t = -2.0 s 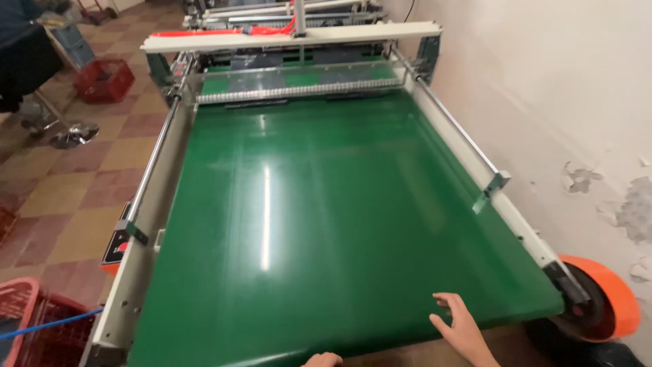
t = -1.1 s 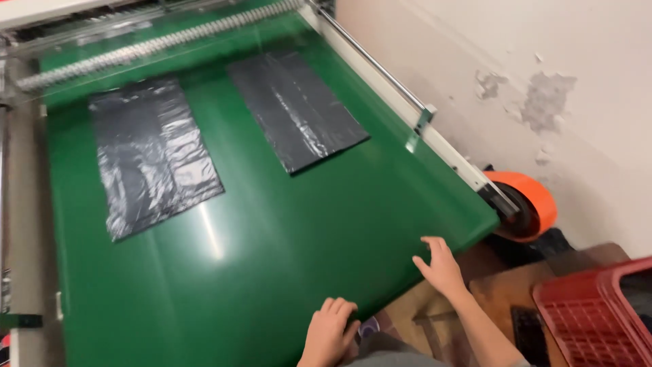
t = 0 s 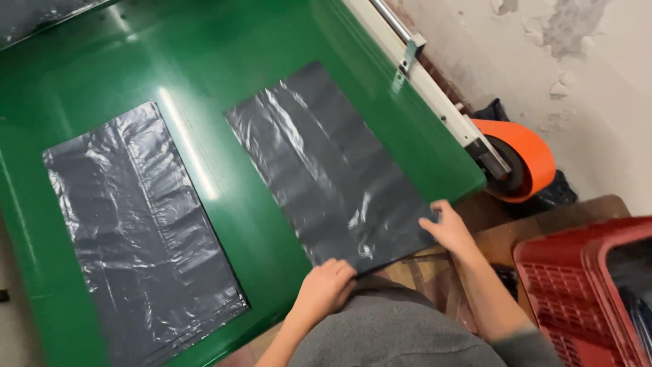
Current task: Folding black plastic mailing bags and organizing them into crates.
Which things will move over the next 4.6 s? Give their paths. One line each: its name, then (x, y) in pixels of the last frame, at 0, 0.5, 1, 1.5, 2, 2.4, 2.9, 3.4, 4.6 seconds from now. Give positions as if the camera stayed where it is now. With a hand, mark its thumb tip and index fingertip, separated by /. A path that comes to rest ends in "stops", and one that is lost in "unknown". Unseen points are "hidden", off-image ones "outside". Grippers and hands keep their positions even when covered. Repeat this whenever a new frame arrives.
black plastic mailing bag stack: (331, 173) (286, 149) (285, 152) (282, 145) (292, 153) (295, 156) (325, 182) (301, 197) (315, 224)
black plastic mailing bag stack: (143, 234) (143, 234) (143, 234) (143, 234) (143, 234) (143, 234) (143, 234) (143, 234) (201, 270)
left hand: (349, 282)/(348, 275) (220, 132)/(221, 130) (219, 130)/(209, 130) (256, 150)/(263, 147) (216, 174)/(250, 161) (277, 211)/(266, 194) (285, 174)/(300, 184) (246, 243)/(224, 232) outside
right hand: (421, 220)/(433, 205) (350, 76)/(341, 97) (294, 109)/(292, 88) (289, 105)/(285, 97) (345, 158)/(336, 150) (344, 176)/(337, 168) (349, 200)/(345, 202) (327, 217)/(330, 202) (251, 329)/(243, 310)

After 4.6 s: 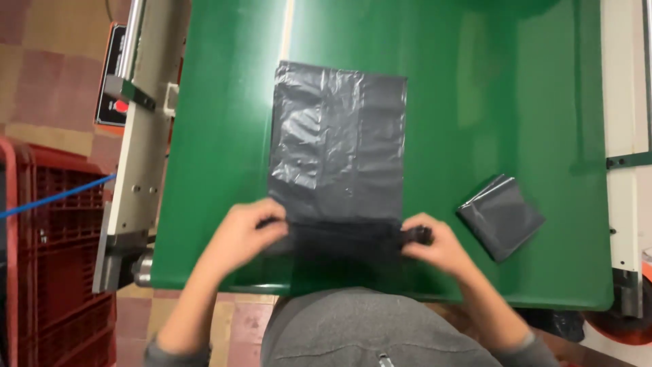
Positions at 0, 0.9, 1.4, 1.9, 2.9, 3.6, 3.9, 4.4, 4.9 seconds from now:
black plastic mailing bag stack: (500, 217) (500, 217) (500, 217) (500, 217) (515, 198) (492, 204) (484, 233) outside outside
black plastic mailing bag stack: (338, 168) (334, 147) (329, 155) (320, 195) (492, 189) (472, 190) (465, 216) outside outside
left hand: (284, 229)/(281, 219) (302, 87)/(321, 99) (301, 164)/(287, 125) (328, 194)/(327, 205) (497, 181)/(491, 171) (476, 182)/(456, 160) (485, 215)/(479, 199) outside outside
right hand: (406, 250)/(406, 230) (383, 90)/(383, 76) (381, 187)/(378, 175) (338, 240)/(325, 227) (543, 223)/(575, 225) (514, 225)/(546, 217) (556, 281)/(650, 288) outside outside

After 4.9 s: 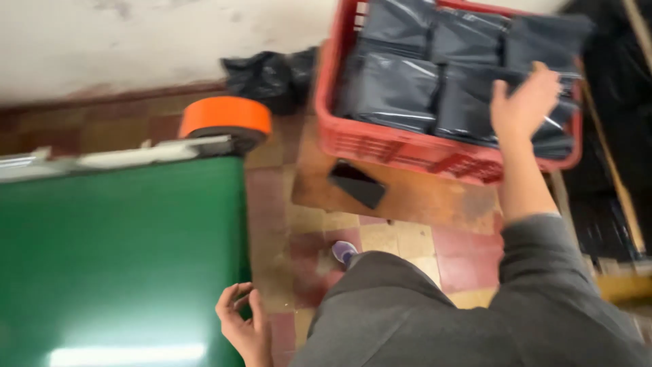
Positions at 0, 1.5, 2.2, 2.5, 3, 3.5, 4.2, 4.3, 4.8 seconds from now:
black plastic mailing bag stack: hidden outside outside outside outside outside outside outside (156, 360)
left hand: (256, 292)/(235, 286) outside outside outside outside outside outside outside outside
right hand: (499, 91)/(535, 67) outside/(155, 361) outside (125, 352)/(117, 346) (61, 356)/(26, 356) (58, 366)/outside outside outside (174, 347)/(174, 351)

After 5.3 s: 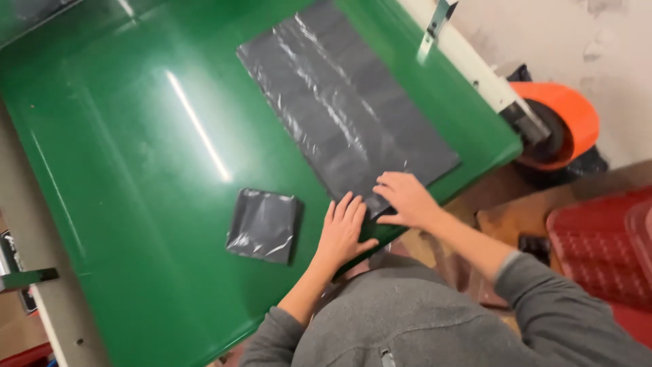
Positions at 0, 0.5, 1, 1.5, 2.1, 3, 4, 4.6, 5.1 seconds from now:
black plastic mailing bag stack: (263, 225) (263, 225) (263, 225) (263, 225) (263, 225) (263, 225) (291, 198) (334, 217) outside
black plastic mailing bag stack: (346, 107) (349, 93) (366, 129) (360, 125) (372, 129) (411, 125) (289, 195) (334, 214) outside
left hand: (373, 242)/(363, 204) (370, 190)/(362, 190) (291, 121)/(294, 120) (334, 118)/(312, 104) (315, 145)/(303, 146) (392, 125)/(380, 135) (269, 189)/(250, 192) (320, 216)/(320, 203) outside
right hand: (382, 221)/(377, 187) (451, 154)/(446, 148) (372, 61)/(370, 54) (360, 82)/(352, 63) (423, 123)/(417, 119) (434, 137)/(428, 133) (301, 199)/(307, 173) (333, 218)/(333, 176) outside

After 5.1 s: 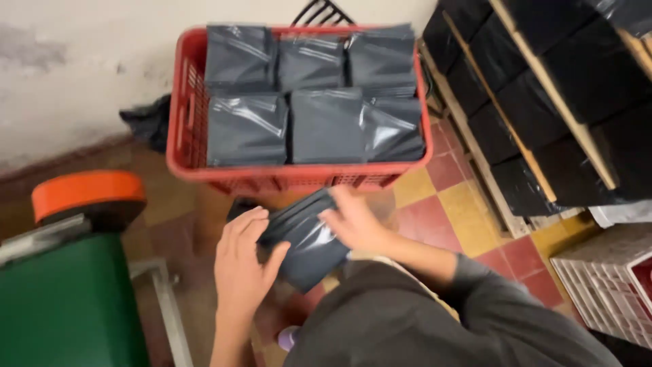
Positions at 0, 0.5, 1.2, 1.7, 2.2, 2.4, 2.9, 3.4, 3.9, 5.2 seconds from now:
black plastic mailing bag stack: (306, 240) (427, 112) (425, 117) hidden hidden hidden hidden hidden hidden hidden
black plastic mailing bag stack: (306, 238) (427, 110) (424, 115) hidden hidden hidden hidden hidden hidden hidden
left hand: (286, 242)/(264, 220) (391, 111)/(388, 75) (399, 137)/(382, 105) outside outside outside outside outside outside outside
right hand: (325, 213)/(325, 196) (449, 100)/(465, 81) (398, 160)/(392, 126) outside outside outside outside outside outside outside

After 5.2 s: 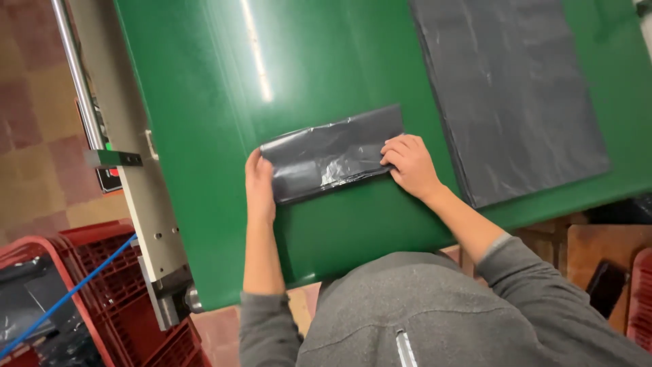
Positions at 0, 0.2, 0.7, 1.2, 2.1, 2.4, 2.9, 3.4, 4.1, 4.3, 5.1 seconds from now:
black plastic mailing bag stack: (332, 155) (332, 166) (346, 178) (347, 182) (343, 180) stops
black plastic mailing bag stack: (509, 92) (509, 92) (509, 92) (509, 92) (504, 97) (477, 126) (474, 117) (481, 126) (513, 144) (522, 159) (550, 175)
left hand: (266, 160)/(261, 149) (301, 215)/(293, 198) (304, 167)/(321, 180) (362, 191)/(349, 181) (491, 193)/(490, 181) (408, 97)/(407, 98) (417, 87)/(401, 87) (416, 107)/(433, 105) (472, 195)/(471, 194) (511, 209)/(498, 208) (544, 165)/(527, 158)
right hand: (390, 165)/(387, 163) (388, 182)/(380, 173) (364, 213)/(363, 208) (425, 240)/(436, 208) (621, 173)/(613, 162) (533, 57)/(532, 47) (493, 63)/(499, 33) (521, 76)/(527, 67) (527, 198)/(519, 172) (514, 215)/(515, 198) (568, 195)/(573, 193)

